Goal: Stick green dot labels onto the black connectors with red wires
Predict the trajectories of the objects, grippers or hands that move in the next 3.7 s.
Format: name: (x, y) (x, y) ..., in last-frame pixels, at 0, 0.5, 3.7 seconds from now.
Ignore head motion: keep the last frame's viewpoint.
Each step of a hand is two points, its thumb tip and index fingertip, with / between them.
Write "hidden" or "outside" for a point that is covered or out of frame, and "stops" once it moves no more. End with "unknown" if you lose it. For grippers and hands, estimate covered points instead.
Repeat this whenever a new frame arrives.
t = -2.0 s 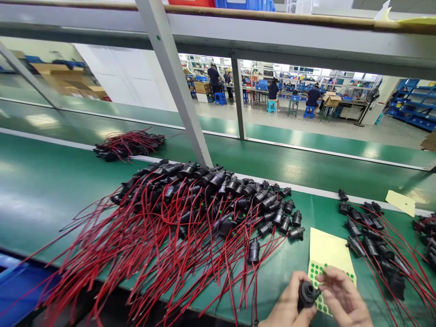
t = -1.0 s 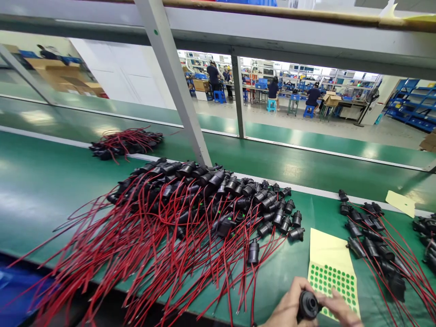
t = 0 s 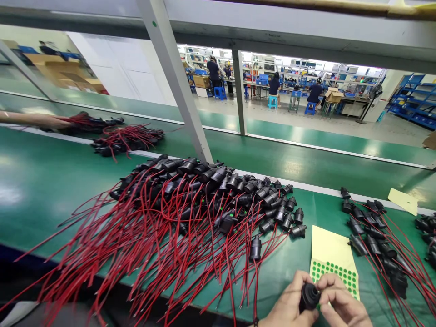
left hand: (318, 317)/(309, 293) (321, 316)/(309, 292) (233, 227)/(236, 215)
right hand: (319, 306)/(320, 311) (318, 298)/(318, 309) (313, 268)/(311, 260)

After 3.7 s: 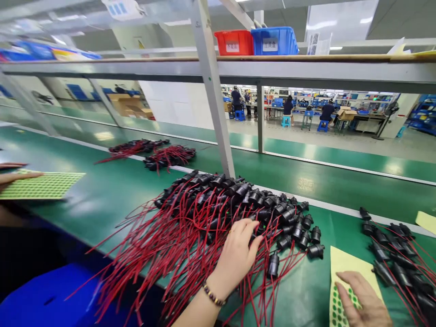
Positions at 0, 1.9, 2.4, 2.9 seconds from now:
black connector with red wires: hidden (301, 277) (322, 301) (285, 237)
left hand: (258, 236)/(260, 225) (300, 278)/(297, 270) outside/(326, 303) (285, 245)/(286, 233)

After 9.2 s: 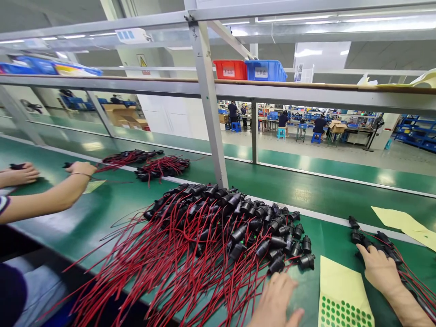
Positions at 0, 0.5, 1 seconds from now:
black connector with red wires: (364, 250) (343, 271) (309, 305)

